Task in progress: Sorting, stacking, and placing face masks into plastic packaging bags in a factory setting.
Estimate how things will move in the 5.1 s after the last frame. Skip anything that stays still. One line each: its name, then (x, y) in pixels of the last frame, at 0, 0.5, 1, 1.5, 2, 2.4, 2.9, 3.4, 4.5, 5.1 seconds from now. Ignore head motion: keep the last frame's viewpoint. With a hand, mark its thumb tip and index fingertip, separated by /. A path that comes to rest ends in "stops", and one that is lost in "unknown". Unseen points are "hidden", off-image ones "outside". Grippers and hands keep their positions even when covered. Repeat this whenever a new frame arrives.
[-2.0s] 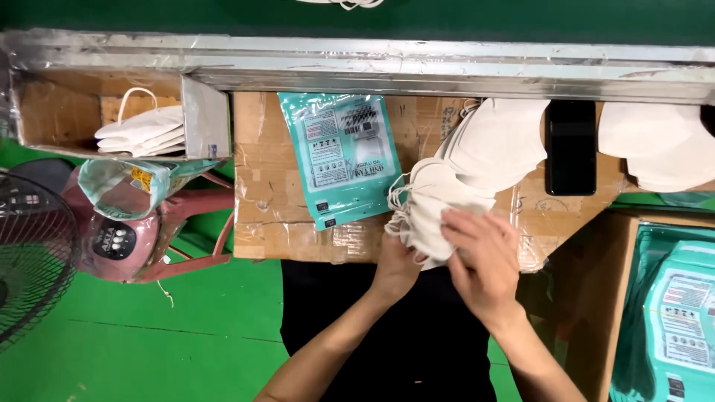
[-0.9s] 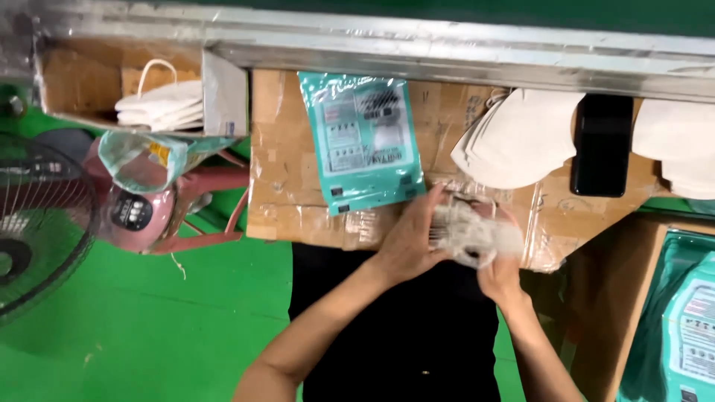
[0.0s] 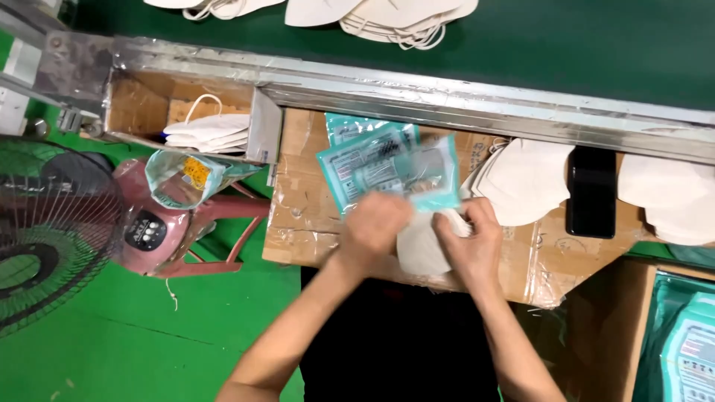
stack of white masks: (427, 240) (438, 219) (432, 205) (467, 256) (491, 256) (487, 243) hidden hidden hidden hidden
teal plastic mask bag: (408, 173) (400, 173) (443, 199) (508, 241) (537, 238) (539, 229) hidden hidden hidden hidden
stack of white masks: (385, 16) (385, 16) (385, 16) (385, 16) (385, 16) (385, 16) outside (577, 210) (475, 223) (476, 238)
left hand: (398, 216)/(403, 202) (422, 223)/(406, 207) (467, 294)/(466, 274) (423, 219)/(425, 211) (466, 230)/(466, 216) (482, 209)/(479, 204) (562, 9)/outside (529, 211)/(554, 184) (472, 250)/(463, 228) (454, 233)/(456, 228)
right hand: (437, 217)/(447, 212) (460, 212)/(483, 192) (469, 227)/(465, 220) (528, 220)/(529, 208) (526, 223)/(532, 228) (503, 247)/(488, 214) (699, 228)/(697, 205) (587, 234)/outside (495, 237)/(506, 230) (515, 237)/(511, 228)

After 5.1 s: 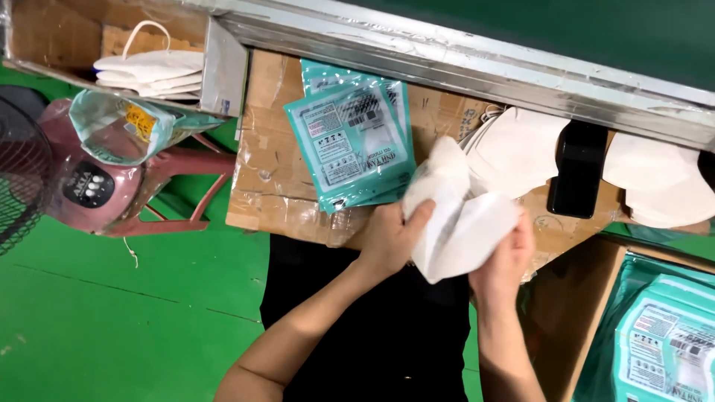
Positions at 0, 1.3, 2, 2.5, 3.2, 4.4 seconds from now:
stack of white masks: (452, 214) (84, 280) (423, 255) (444, 233) (371, 204) (408, 156)
teal plastic mask bag: (350, 140) (350, 140) (350, 140) (350, 140) (331, 137) (385, 142)
single white mask: (149, 64) outside hidden hidden hidden hidden
left hand: (432, 208)/(434, 202) (170, 263)/(156, 231) (408, 259)/(401, 198) (406, 236)/(406, 198) (362, 194)/(366, 175) (406, 205)/(400, 194)
right hand: (495, 217)/(492, 206) (43, 95)/(31, 86) (417, 253)/(489, 190) (458, 235)/(461, 214) (393, 187)/(391, 175) (427, 201)/(423, 198)

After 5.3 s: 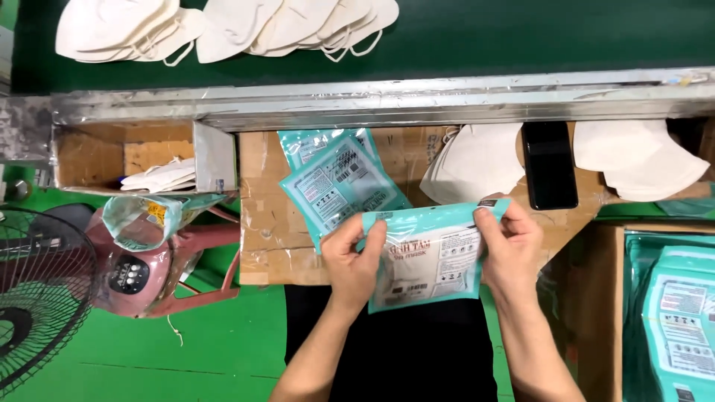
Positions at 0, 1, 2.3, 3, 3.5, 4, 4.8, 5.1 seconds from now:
stack of white masks: (296, 25) (279, 4) (447, 245) (387, 243) (401, 236) (387, 215) (403, 299) (407, 296)
teal plastic mask bag: (341, 184) (341, 184) (341, 184) (335, 198) (376, 192) (357, 188) (417, 280) (419, 282)
left hand: (384, 223)/(386, 225) (341, 32)/outside (449, 266)/(418, 213) (363, 238)/(363, 229) (384, 253)/(372, 246) (373, 236)/(369, 227) (368, 270)/(372, 262) (387, 268)/(385, 259)
right hand: (478, 212)/(478, 209) (652, 138)/(641, 129) (451, 262)/(473, 217) (406, 229)/(405, 219) (417, 225)/(421, 211) (411, 245)/(403, 238) (472, 247)/(473, 237) (459, 235)/(459, 236)

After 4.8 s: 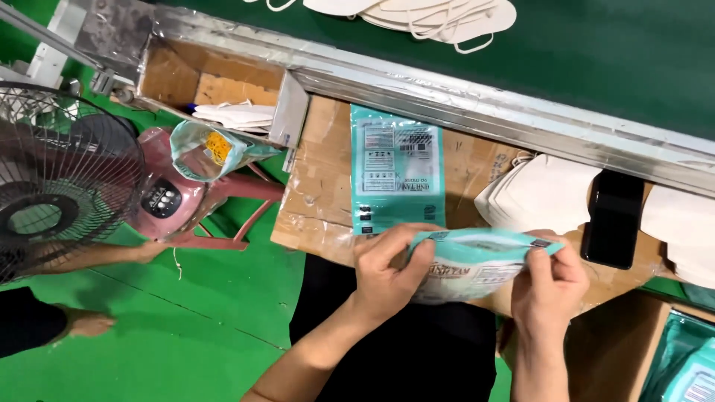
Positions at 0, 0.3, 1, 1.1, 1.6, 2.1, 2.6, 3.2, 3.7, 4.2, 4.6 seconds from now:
stack of white masks: (538, 195) (538, 195) (538, 185) (539, 194) (565, 202) (548, 213) (527, 191) (518, 196) (519, 201) (522, 199) (535, 210)
left hand: (428, 238)/(435, 232) (447, 242)/(448, 233) (511, 163)/(492, 154) (517, 176)/(494, 167) (518, 212)/(513, 173) (512, 233)/(510, 181) (506, 237)/(508, 209) (500, 235)/(500, 216) (498, 236)/(497, 215) (496, 239)/(495, 217) (506, 240)/(506, 216)
right hand: (531, 248)/(537, 238) (518, 232)/(519, 234) outside (677, 219)/(671, 203) (547, 217)/(612, 188) (529, 232)/(554, 203) (524, 251)/(522, 228) (523, 245)/(531, 235) (523, 248)/(538, 226) (522, 240)/(569, 211) (536, 238)/(562, 221)

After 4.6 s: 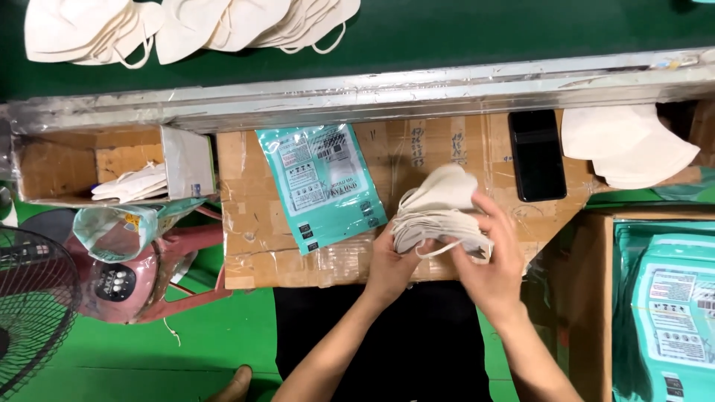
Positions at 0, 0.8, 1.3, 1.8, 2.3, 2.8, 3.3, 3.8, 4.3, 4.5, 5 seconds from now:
stack of white masks: (440, 212) (457, 234) (431, 195) (436, 214) (447, 218) (443, 213) (449, 222) (365, 233) (383, 231) (404, 217) (409, 180)
teal plastic mask bag: (321, 185) (321, 185) (321, 185) (321, 185) (321, 185) (321, 185) (321, 185) (305, 182) (339, 187) (371, 166) (370, 161)
left hand: (431, 242)/(426, 217) (431, 243)/(425, 215) (402, 212)/(416, 200) (413, 227)/(436, 219) (416, 228)/(440, 221) (425, 230)/(428, 211) (426, 244)/(405, 188) (327, 227)/(330, 217) (363, 232)/(363, 226) (340, 224)/(292, 198) (394, 226)/(394, 207)
right hand: (449, 239)/(463, 219) (449, 247)/(508, 208) (516, 215)/(511, 186) (485, 229)/(482, 222) (484, 228)/(489, 215) (481, 241)/(491, 207) (457, 234)/(465, 203) (391, 218)/(387, 200) (389, 221)/(403, 212) (414, 208)/(419, 192) (418, 225)/(409, 218)

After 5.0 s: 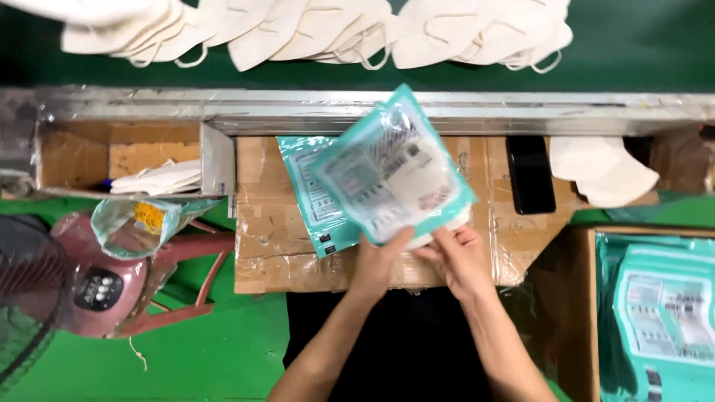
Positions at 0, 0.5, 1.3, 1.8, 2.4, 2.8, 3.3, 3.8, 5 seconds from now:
stack of white masks: (422, 190) (463, 238) (508, 221) (518, 221) hidden hidden hidden hidden hidden
teal plastic mask bag: (389, 170) (468, 238) (512, 210) (528, 212) hidden hidden hidden hidden hidden
stack of white masks: (480, 31) (480, 31) (480, 31) (480, 31) (519, 7) (470, 121) (462, 216) (454, 210) (401, 236)
teal plastic mask bag: (313, 199) (313, 199) (313, 199) (313, 199) (313, 199) (313, 199) (313, 199) (313, 199) (352, 192)
left hand: (409, 231)/(408, 215) (466, 234)/(466, 206) (482, 196)/(482, 191) (521, 187)/(517, 185) (538, 76)/outside (451, 133)/(473, 89) (454, 244)/(436, 178) (432, 238)/(420, 200) (355, 234)/(340, 214)
right hand: (430, 232)/(420, 226) (468, 250)/(476, 233) (531, 190)/(530, 191) (541, 200)/(532, 190) outside (563, 154)/(667, 64) (452, 240)/(504, 171) (469, 219)/(468, 199) (408, 218)/(413, 210)

